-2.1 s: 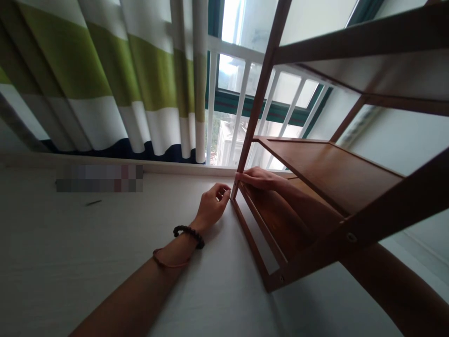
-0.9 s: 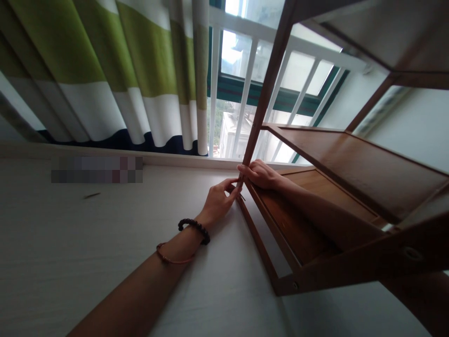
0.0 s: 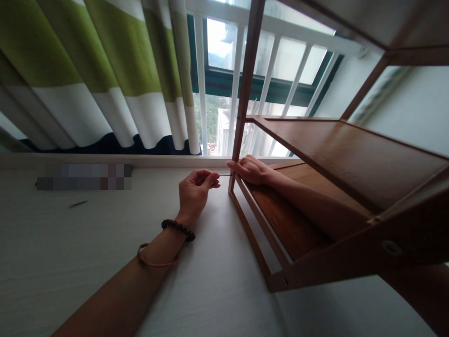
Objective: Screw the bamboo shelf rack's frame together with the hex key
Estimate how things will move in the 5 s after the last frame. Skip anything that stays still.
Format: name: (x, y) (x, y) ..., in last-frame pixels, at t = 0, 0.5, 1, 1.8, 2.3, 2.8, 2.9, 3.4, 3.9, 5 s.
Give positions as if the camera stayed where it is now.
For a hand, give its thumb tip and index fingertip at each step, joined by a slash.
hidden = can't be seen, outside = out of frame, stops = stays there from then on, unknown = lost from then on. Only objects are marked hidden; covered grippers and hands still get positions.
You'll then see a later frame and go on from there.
left hand: (218, 175)/(213, 174) (218, 175)/(213, 177) (222, 179)/(216, 180) (224, 176)/(215, 185) (220, 175)/(218, 183) (217, 168)/(219, 183) (220, 173)/(218, 184) (219, 169)/(219, 184) (222, 169)/(218, 181) (226, 173)/(225, 179)
right hand: (226, 164)/(248, 175) (226, 164)/(247, 176) (227, 163)/(247, 176) (226, 164)/(245, 176) (225, 163)/(245, 175) (225, 162)/(245, 174) (225, 162)/(245, 174) (225, 162)/(244, 175) (225, 160)/(243, 178) (239, 168)/(241, 178)

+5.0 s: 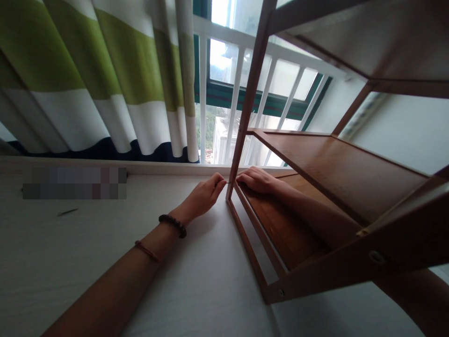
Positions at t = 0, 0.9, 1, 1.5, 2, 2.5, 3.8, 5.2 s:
left hand: (226, 183)/(224, 189) (220, 190)/(222, 189) (220, 190)/(222, 189) (222, 186)/(219, 190) (220, 186)/(205, 199) (220, 189)/(214, 193) (217, 185)/(230, 190) (219, 187)/(214, 193)
right hand: (239, 178)/(240, 188) (225, 175)/(243, 190) stops

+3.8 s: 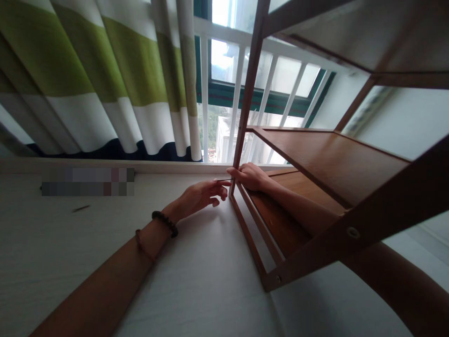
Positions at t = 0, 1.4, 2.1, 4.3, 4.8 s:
left hand: (219, 181)/(231, 187) (221, 184)/(217, 190) (217, 184)/(223, 177) stops

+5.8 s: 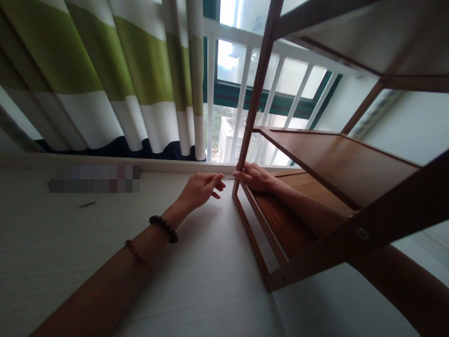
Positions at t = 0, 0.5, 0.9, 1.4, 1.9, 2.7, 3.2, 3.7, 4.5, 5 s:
left hand: (225, 178)/(228, 182) (225, 176)/(224, 174) (223, 184)/(225, 181) (220, 184)/(224, 185) (223, 179)/(224, 177) (220, 176)/(229, 176) (233, 191)/(232, 195) (222, 179)/(225, 181) (224, 186)/(223, 194) (220, 182)/(218, 177)

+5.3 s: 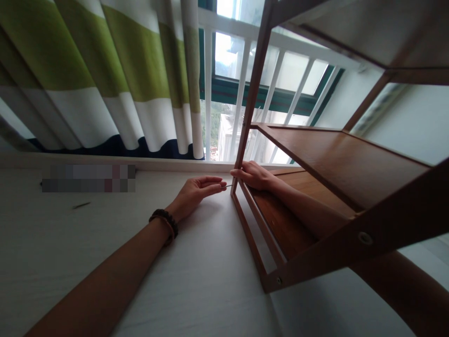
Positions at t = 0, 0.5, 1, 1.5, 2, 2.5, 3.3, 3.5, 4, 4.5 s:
small L-shaped metal hex key: (227, 186) (223, 177) (227, 179) (226, 178) (225, 179) (226, 177) (227, 177) (228, 177) (225, 178) (223, 179)
left hand: (222, 188)/(223, 181) (217, 177)/(217, 174) (224, 179)/(223, 176) (222, 178)/(221, 175) (223, 179)/(222, 175) (222, 178)/(222, 175) (224, 178)/(223, 175) (225, 177)/(223, 173) (221, 178)/(221, 192) (219, 176)/(216, 186)
right hand: (234, 174)/(235, 177) (232, 171)/(236, 178) (231, 168)/(238, 178) (232, 158)/(246, 180) (231, 163)/(238, 175) stops

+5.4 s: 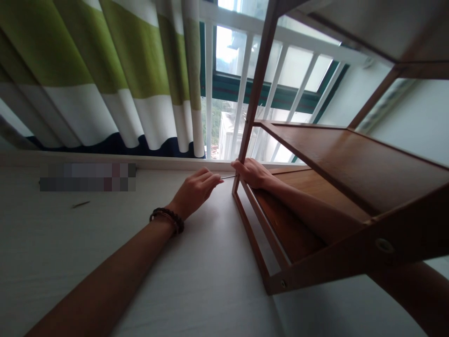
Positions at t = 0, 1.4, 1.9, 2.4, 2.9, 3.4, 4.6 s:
left hand: (223, 185)/(224, 186) (223, 175)/(226, 174) (224, 184)/(229, 176) (225, 182)/(230, 184) (223, 180)/(225, 176) (224, 177)/(225, 181) (222, 175)/(230, 176)

